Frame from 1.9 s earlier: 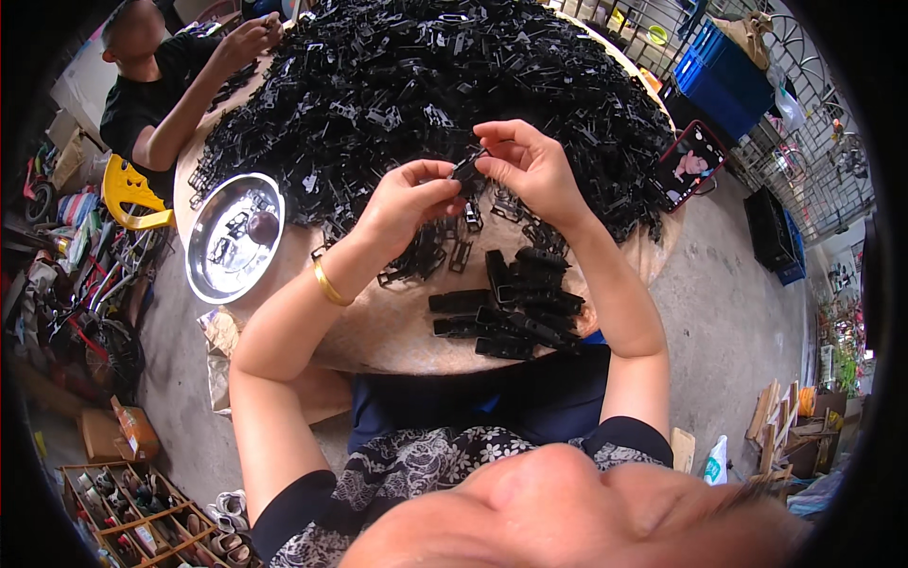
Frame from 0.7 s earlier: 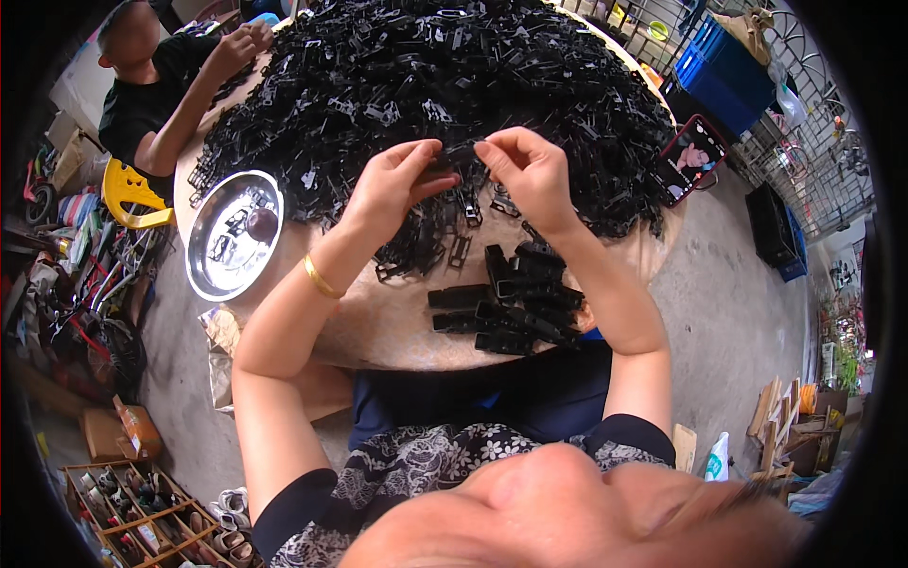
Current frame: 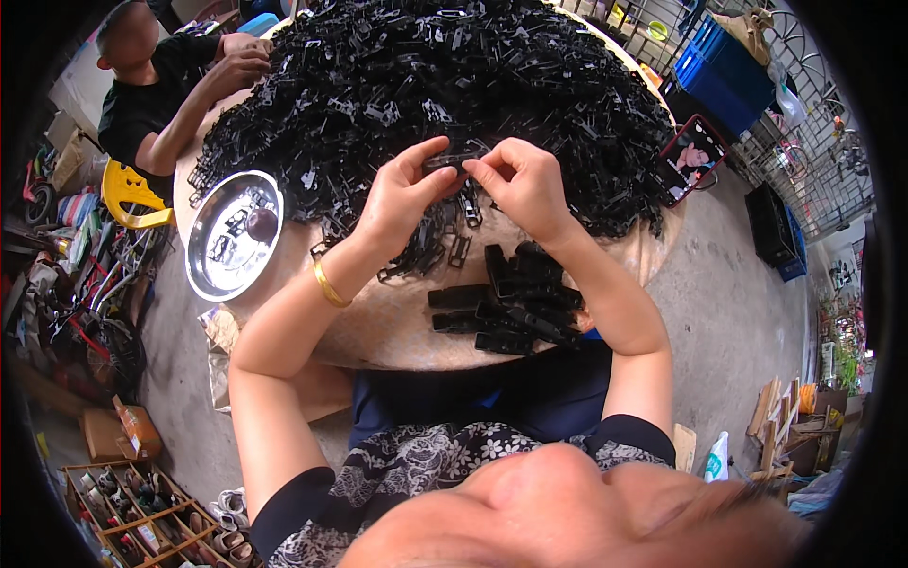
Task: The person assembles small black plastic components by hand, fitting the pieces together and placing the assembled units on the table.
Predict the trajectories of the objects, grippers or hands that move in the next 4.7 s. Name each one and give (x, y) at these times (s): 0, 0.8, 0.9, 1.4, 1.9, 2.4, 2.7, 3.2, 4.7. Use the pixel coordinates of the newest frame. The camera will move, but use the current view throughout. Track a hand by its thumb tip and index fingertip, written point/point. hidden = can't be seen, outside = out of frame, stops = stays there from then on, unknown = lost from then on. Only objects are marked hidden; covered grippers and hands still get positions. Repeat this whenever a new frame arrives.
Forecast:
black plastic buckle lever: hidden (499, 66) (491, 77) (476, 136) (487, 142) (470, 149) (460, 153) (478, 153) hidden
left hand: (447, 167)/(444, 142) (463, 175)/(466, 157) (455, 169)/(459, 152) (435, 158)/(445, 145) (441, 166)/(454, 152) (435, 160)/(445, 145) (441, 158)/(442, 140) (452, 162)/(460, 133) (395, 87)/(408, 73)
right hand: (469, 165)/(486, 169) (502, 74)/(500, 57) (496, 88)/(491, 69) (482, 151)/(475, 122) (483, 154)/(484, 147) (466, 162)/(465, 166) (461, 171)/(465, 169) (486, 152)/(469, 150) (512, 133)/(516, 119)

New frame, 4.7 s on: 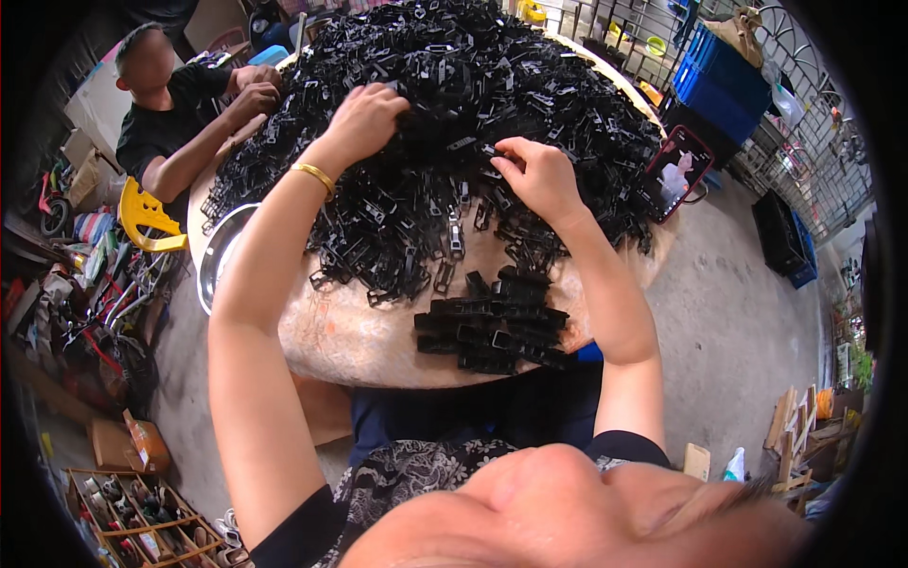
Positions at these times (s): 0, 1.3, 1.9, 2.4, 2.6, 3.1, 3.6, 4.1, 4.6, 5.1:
small black slotted clip: (491, 151) (489, 147) (496, 140) (496, 142) (466, 165) (454, 170) hidden hidden hidden hidden
black plastic buckle body: hidden hidden hidden (426, 112) (443, 172) (443, 183) (458, 197) (455, 192) (449, 197) (444, 193)
black plastic buckle lever: hidden hidden hidden hidden hidden hidden hidden (468, 155) (477, 197) (460, 194)
left hand: (388, 122)/(400, 109) (480, 162)/(486, 143) (445, 115)/(452, 113) (430, 120)/(430, 100) (450, 179)/(450, 151) (440, 186)/(449, 169) (438, 191)/(449, 175) (432, 186)/(443, 174) (429, 190)/(440, 180) (440, 191)/(442, 170)
right hand: (496, 161)/(500, 148) (499, 152)/(504, 146) (502, 148)/(508, 139) (495, 151)/(498, 136) (477, 174)/(475, 158) (470, 193)/(462, 177) (466, 163)/(461, 145) (469, 154)/(473, 145) (479, 206)/(464, 181) (468, 205)/(456, 176)

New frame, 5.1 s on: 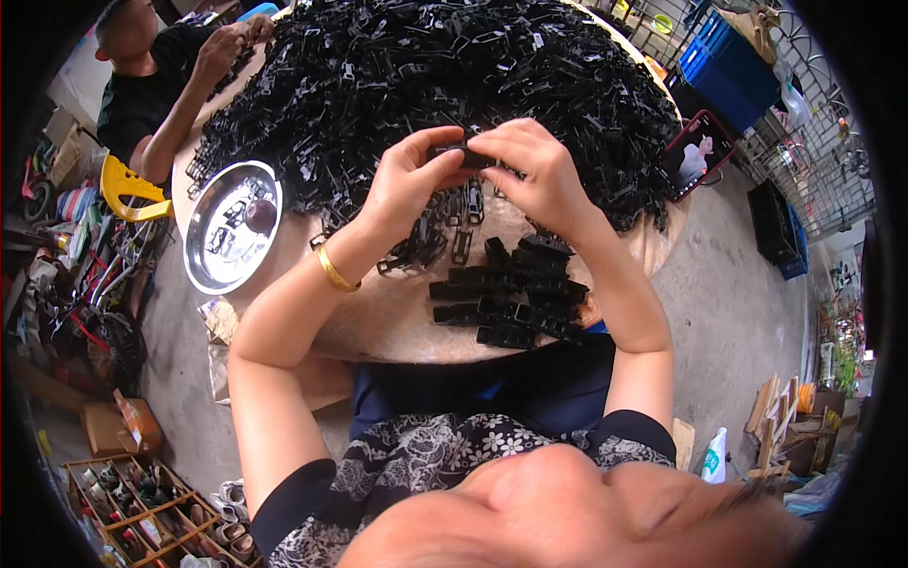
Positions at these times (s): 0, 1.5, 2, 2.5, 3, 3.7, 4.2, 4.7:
black plastic buckle body: (461, 153) (512, 266) hidden hidden hidden hidden hidden hidden
black plastic buckle body: hidden hidden hidden (425, 122) (418, 131) (440, 144) (451, 137) (451, 142)
small black slotted clip: hidden hidden hidden hidden (496, 159) (463, 142) (476, 134) (468, 140)
left hand: (458, 151)/(458, 129) (522, 276)/(530, 261) (450, 141)/(416, 92) (434, 138)/(422, 104) (430, 137)/(436, 121) (452, 156)/(450, 131) (447, 149)/(448, 126) (452, 158)/(443, 136)
right hand: (488, 168)/(478, 136) (487, 108)/(485, 101) (479, 143)/(470, 121) (497, 139)/(500, 113) (501, 164)/(495, 156) (477, 149)/(471, 123) (475, 144)/(477, 115) (483, 149)/(484, 128)

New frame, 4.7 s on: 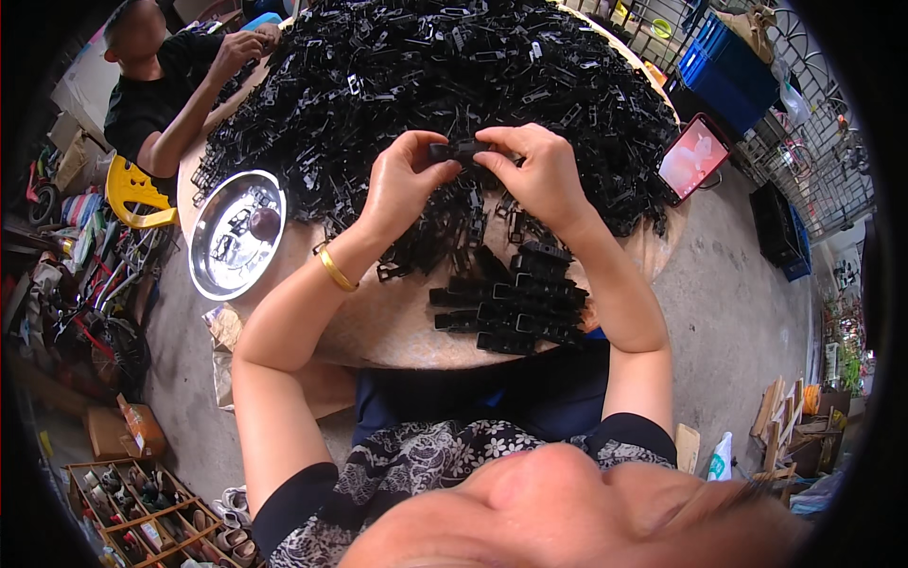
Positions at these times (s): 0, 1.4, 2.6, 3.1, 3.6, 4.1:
black plastic buckle body: (453, 151) (454, 145) (445, 142) (460, 147) (543, 298) hidden
black plastic buckle lever: hidden (493, 128) (462, 141) (475, 143) hidden hidden
left hand: (454, 166)/(445, 145) (432, 143)/(443, 130) (445, 150)/(433, 123) (451, 148)/(454, 116) (513, 335)/(553, 318) (455, 92)/(465, 79)
right hand: (484, 157)/(485, 136) (497, 133)/(493, 120) (473, 143)/(469, 158) (479, 151)/(468, 140) (523, 201)/(522, 177) (513, 141)/(510, 131)

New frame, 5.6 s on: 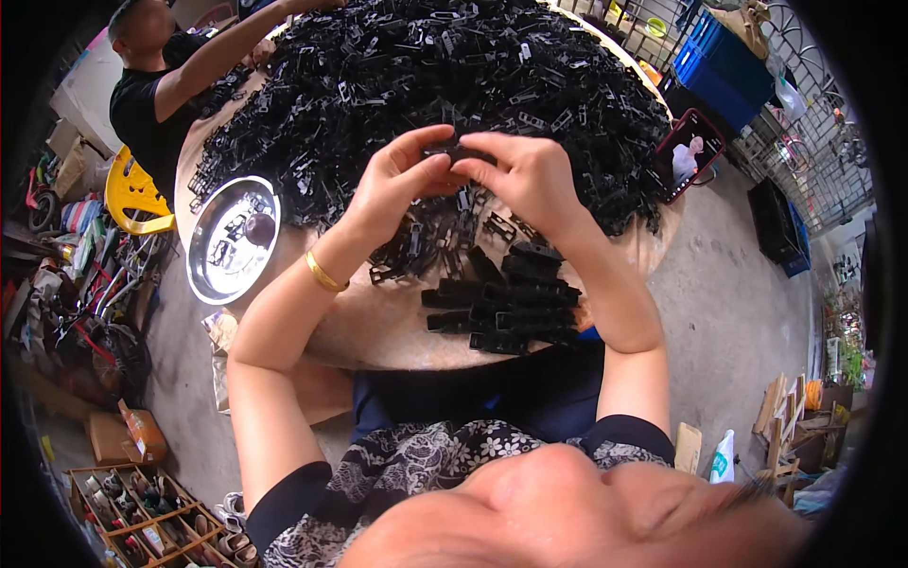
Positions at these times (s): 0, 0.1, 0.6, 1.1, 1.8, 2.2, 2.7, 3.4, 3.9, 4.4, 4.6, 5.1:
black plastic buckle body: (448, 149) (449, 141) (424, 144) (429, 145) (448, 157) (448, 166) (442, 154) (442, 163) (442, 161) (452, 159) (525, 269) hidden
black plastic buckle lever: hidden hidden hidden (490, 136) (492, 131) (471, 167) (469, 165) (465, 163) (456, 164) (467, 157) hidden hidden
left hand: (446, 155)/(450, 129) (426, 139)/(431, 118) (405, 132)/(411, 120) (409, 141)/(415, 129) (430, 154)/(438, 143) (453, 179)/(444, 162) (440, 150)/(445, 151) (420, 147)/(438, 145) (438, 159)/(439, 139) (449, 167)/(452, 136) (496, 272)/(519, 248) (420, 115)/(415, 103)
right hand: (469, 159)/(475, 136) (496, 128)/(499, 119) (458, 175)/(464, 164) (486, 150)/(489, 109) (477, 154)/(482, 119) (456, 187)/(448, 152) (489, 124)/(487, 114) (470, 176)/(465, 150) (467, 180)/(459, 154) (487, 149)/(474, 152) (500, 170)/(512, 166) (500, 153)/(494, 144)

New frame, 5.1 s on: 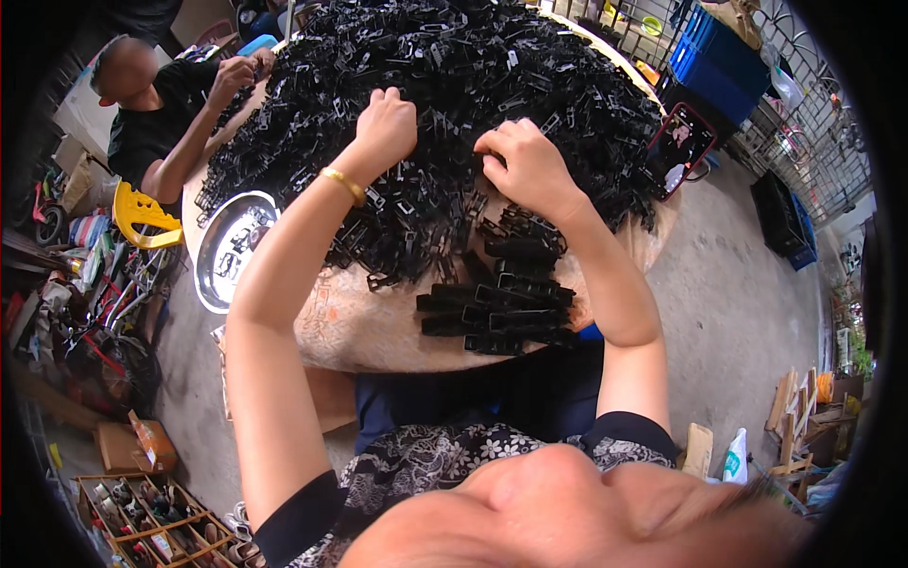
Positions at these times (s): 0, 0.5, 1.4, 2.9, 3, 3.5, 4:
black plastic buckle body: hidden (427, 139) (445, 152) (447, 149) (443, 150) (446, 137) (449, 118)
left hand: (414, 126)/(409, 115) (424, 139)/(415, 131) (447, 152)/(455, 131) (427, 141)/(443, 133) (429, 142)/(445, 134) (428, 133)/(436, 121) (429, 112)/(439, 93)
right hand: (491, 159)/(484, 150) (483, 133)/(478, 123) (463, 171)/(456, 144) (468, 136)/(469, 127) (464, 141)/(467, 132) (469, 140)/(478, 125) (478, 125)/(469, 110)

